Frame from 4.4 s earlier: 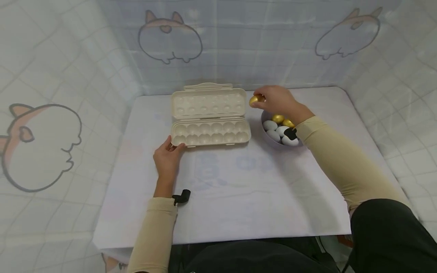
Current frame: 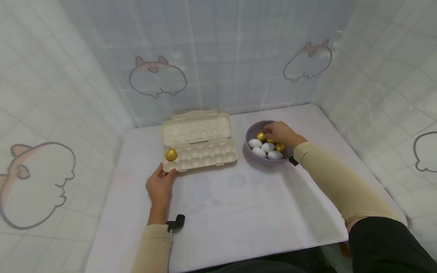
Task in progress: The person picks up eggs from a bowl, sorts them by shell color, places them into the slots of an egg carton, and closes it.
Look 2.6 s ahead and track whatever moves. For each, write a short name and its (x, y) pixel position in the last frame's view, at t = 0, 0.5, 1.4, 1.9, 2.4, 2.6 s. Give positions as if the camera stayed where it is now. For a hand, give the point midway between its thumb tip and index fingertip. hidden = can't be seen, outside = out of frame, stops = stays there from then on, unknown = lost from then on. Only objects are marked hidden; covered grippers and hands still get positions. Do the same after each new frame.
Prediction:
golden egg: (261, 136) (260, 137) (259, 125) (248, 119) (232, 120) (225, 122)

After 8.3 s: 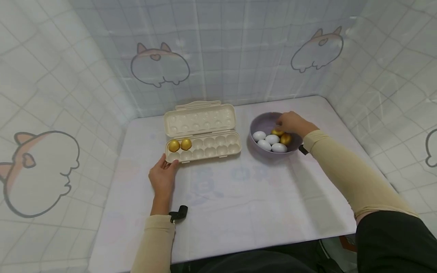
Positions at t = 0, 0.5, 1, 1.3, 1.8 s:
golden egg: (277, 131) (275, 132) (273, 131) (273, 129) (270, 119)
right hand: (271, 128) (271, 130) (269, 130) (270, 129) (268, 119)

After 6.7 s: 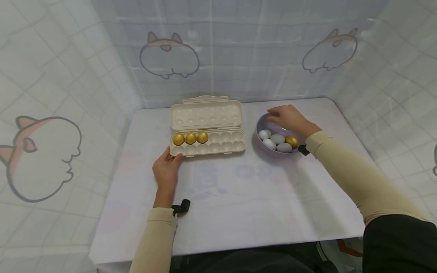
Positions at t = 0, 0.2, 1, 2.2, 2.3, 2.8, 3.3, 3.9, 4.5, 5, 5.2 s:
golden egg: (292, 141) (292, 141) (294, 143) (286, 128) (283, 125) (266, 116) (249, 116) (232, 118) (216, 127) (212, 131) (211, 135)
right hand: (262, 115) (274, 120) (284, 140) (278, 126) (275, 123) (258, 114) (241, 112) (223, 115) (208, 126) (204, 131) (203, 133)

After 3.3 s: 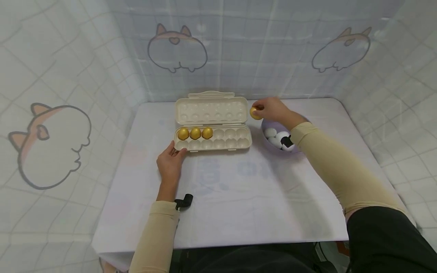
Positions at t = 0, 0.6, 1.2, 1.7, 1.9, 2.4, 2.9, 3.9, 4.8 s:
golden egg: (255, 113) (239, 115) (221, 123) (218, 127) (216, 131) stops
right hand: (247, 109) (229, 112) (213, 122) (209, 127) (208, 129) (210, 130) (215, 124) (261, 110) (277, 134)

